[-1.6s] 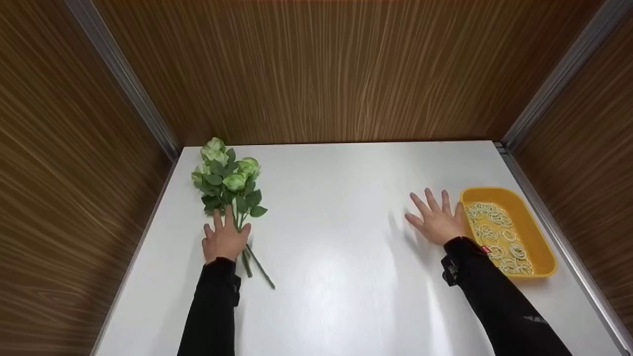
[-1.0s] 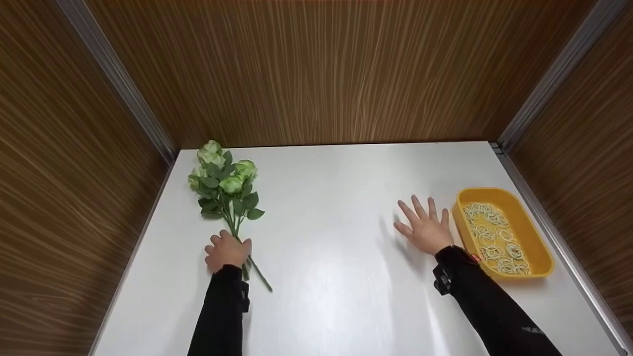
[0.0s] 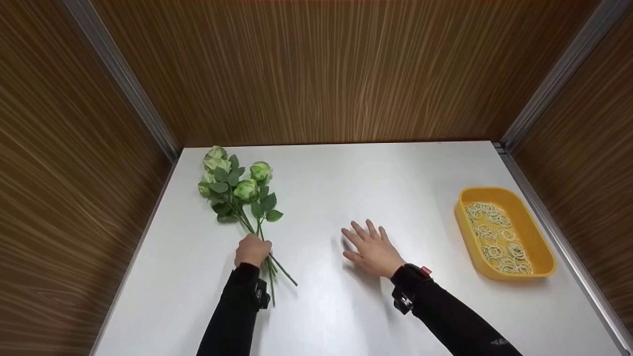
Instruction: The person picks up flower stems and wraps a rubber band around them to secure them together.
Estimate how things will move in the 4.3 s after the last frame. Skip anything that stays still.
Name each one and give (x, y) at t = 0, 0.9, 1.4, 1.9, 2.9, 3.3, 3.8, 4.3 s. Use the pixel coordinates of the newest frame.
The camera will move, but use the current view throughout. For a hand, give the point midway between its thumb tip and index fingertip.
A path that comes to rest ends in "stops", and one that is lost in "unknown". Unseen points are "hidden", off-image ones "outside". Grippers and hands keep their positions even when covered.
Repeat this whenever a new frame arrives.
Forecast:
bunch of pale green roses: (245, 206) (261, 207) (273, 205) (274, 203) (268, 198) (268, 204) (259, 216) (254, 222)
left hand: (269, 244) (294, 244) (307, 234) (308, 230) (316, 231) (320, 233) (311, 220) (294, 215)
right hand: (349, 238) (322, 258) (316, 263) (321, 271) (331, 266) (341, 264) (345, 265) (347, 268)

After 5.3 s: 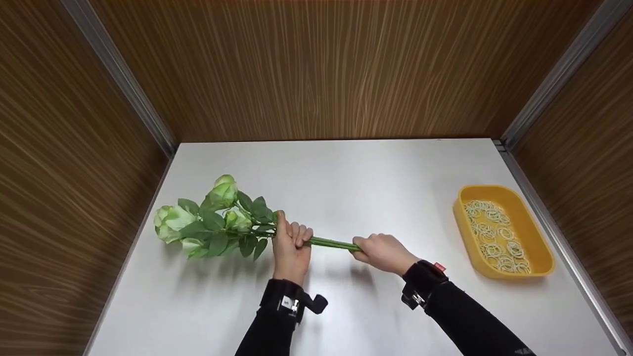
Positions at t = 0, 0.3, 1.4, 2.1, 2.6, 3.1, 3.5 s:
right hand: (365, 250) (361, 245) (480, 198) (489, 235) (491, 241) (494, 233) (499, 215)

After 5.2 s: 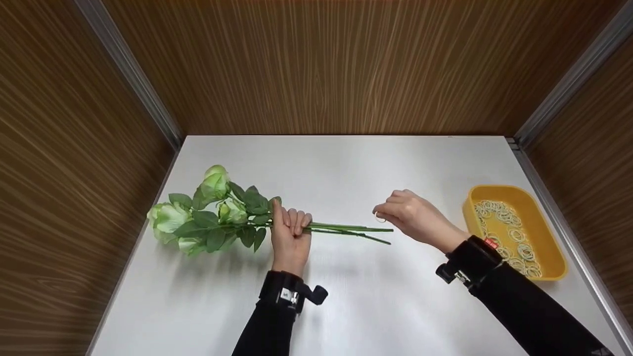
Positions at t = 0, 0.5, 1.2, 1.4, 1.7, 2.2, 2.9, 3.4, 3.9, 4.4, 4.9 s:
white rubber band: (380, 217) (368, 226) (365, 227) (366, 227) (365, 227) (364, 230) (359, 226) (357, 223) (344, 226) (329, 223) (324, 224)
right hand: (382, 213) (370, 223) (368, 226) (369, 225) (368, 225) (366, 227) (360, 223) (363, 217) (348, 221) (336, 219) (335, 217)

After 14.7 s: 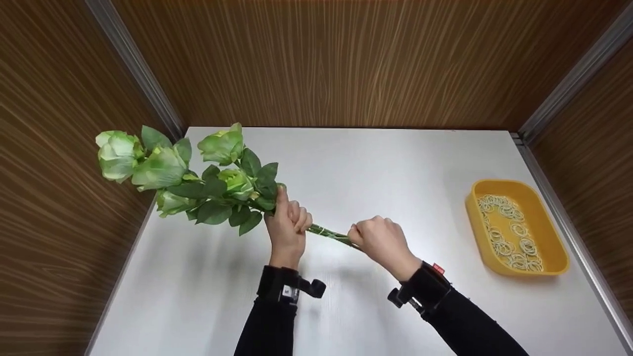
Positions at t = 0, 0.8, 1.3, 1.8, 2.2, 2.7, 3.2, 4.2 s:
bunch of pale green roses: (252, 198) (249, 196) (248, 195) (244, 198) (245, 199) (238, 203) (241, 200) (255, 192)
white rubber band: (331, 233) (334, 232) (335, 231) (335, 228) (341, 226) (346, 222) (349, 225) (349, 228)
right hand: (369, 232) (372, 227) (371, 228) (373, 224) (379, 222) (379, 215) (376, 219) (359, 223)

